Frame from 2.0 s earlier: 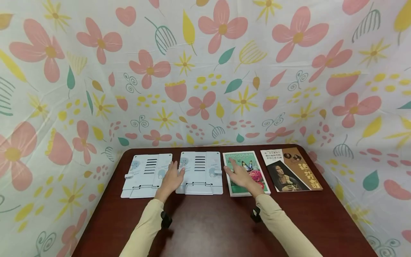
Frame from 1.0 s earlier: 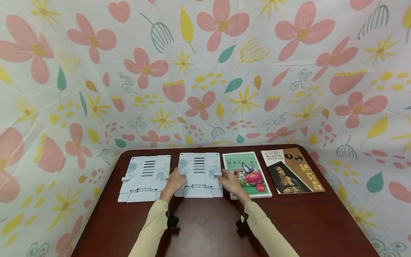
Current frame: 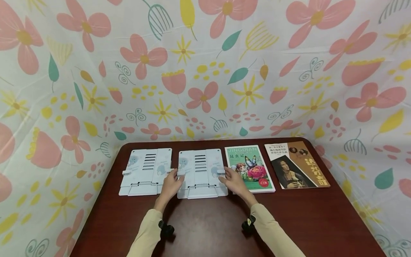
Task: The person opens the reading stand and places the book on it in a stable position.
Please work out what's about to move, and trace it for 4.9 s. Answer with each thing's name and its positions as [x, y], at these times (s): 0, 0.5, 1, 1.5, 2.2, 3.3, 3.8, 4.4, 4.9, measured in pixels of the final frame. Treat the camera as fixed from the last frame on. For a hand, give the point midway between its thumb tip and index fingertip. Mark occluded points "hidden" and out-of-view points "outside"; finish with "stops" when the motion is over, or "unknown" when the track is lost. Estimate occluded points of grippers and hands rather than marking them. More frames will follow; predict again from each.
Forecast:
white folding reading stand: [201, 173] [201, 176] [201, 180] [202, 185] [203, 191] [203, 191] [203, 192] [203, 190] [203, 187]
left hand: [187, 172] [185, 174] [183, 177] [183, 182] [180, 184] [186, 180] [186, 179] [185, 175] [181, 164]
right hand: [229, 172] [229, 175] [229, 180] [231, 186] [236, 198] [228, 217] [229, 212] [235, 178] [236, 164]

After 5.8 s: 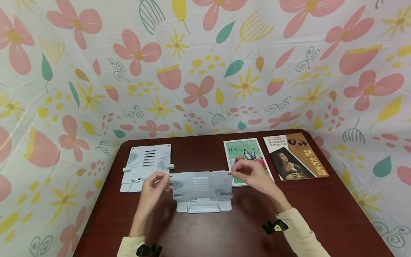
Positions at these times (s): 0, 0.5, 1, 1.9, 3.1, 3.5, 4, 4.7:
white folding reading stand: [202, 190] [202, 192] [202, 196] [197, 197] [197, 191] [200, 197] stops
left hand: [175, 177] [174, 184] [172, 192] [170, 175] [192, 172] [192, 173] [192, 173] [201, 170]
right hand: [238, 174] [240, 181] [242, 191] [219, 217] [196, 214] [218, 205] [233, 205] [233, 203]

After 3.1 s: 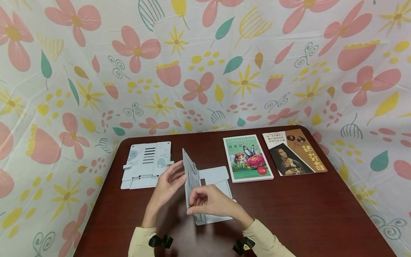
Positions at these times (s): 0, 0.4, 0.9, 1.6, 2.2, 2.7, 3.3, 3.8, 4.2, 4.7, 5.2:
white folding reading stand: [198, 187] [201, 193] [202, 193] [204, 193] [210, 193] [212, 193] stops
left hand: [192, 169] [192, 169] [192, 169] [201, 167] [217, 165] [222, 165] [226, 165] [228, 166] [221, 162] [212, 160] [212, 160]
right hand: [197, 209] [218, 201] [233, 201] [233, 199] [234, 199] [234, 198] [235, 198] [235, 199] [242, 191] [239, 205] [238, 206]

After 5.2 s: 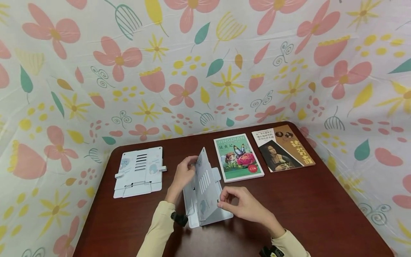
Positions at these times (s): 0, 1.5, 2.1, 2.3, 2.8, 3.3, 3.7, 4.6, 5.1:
white folding reading stand: [204, 193] [194, 192] [193, 190] [191, 190] [189, 186] [187, 184] [185, 183] [184, 177] [184, 173]
left hand: [202, 161] [191, 162] [187, 163] [185, 163] [180, 165] [177, 168] [174, 170] [172, 173] [172, 174]
right hand: [226, 205] [226, 194] [228, 189] [228, 186] [228, 179] [227, 173] [225, 169] [223, 154] [221, 149]

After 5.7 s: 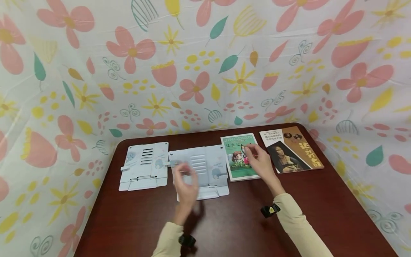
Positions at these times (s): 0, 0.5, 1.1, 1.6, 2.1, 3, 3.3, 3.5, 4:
green book with butterfly cover: [245, 156] [245, 156] [245, 157] [250, 164] [260, 170] [225, 147] [208, 145] [202, 147] [196, 150]
left hand: [200, 168] [251, 177] [247, 179] [242, 181] [249, 184] [210, 167] [195, 164] [190, 164] [185, 166]
right hand: [251, 148] [269, 163] [273, 168] [280, 178] [289, 182] [253, 165] [238, 162] [233, 162] [228, 162]

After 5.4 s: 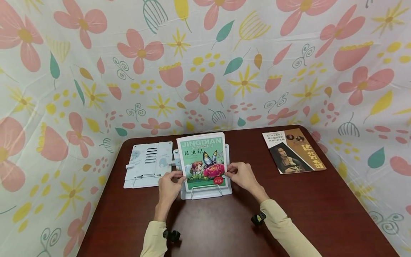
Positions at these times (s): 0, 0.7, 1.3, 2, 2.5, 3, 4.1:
white folding reading stand: [204, 178] [204, 178] [205, 175] [218, 166] [226, 160] [231, 155] [241, 146]
green book with butterfly cover: [204, 162] [204, 165] [206, 164] [219, 155] [228, 149] [233, 145] [243, 137]
left hand: [191, 175] [185, 179] [189, 187] [203, 178] [211, 173] [215, 170] [225, 162]
right hand: [232, 173] [236, 174] [237, 184] [248, 175] [253, 172] [256, 169] [265, 160]

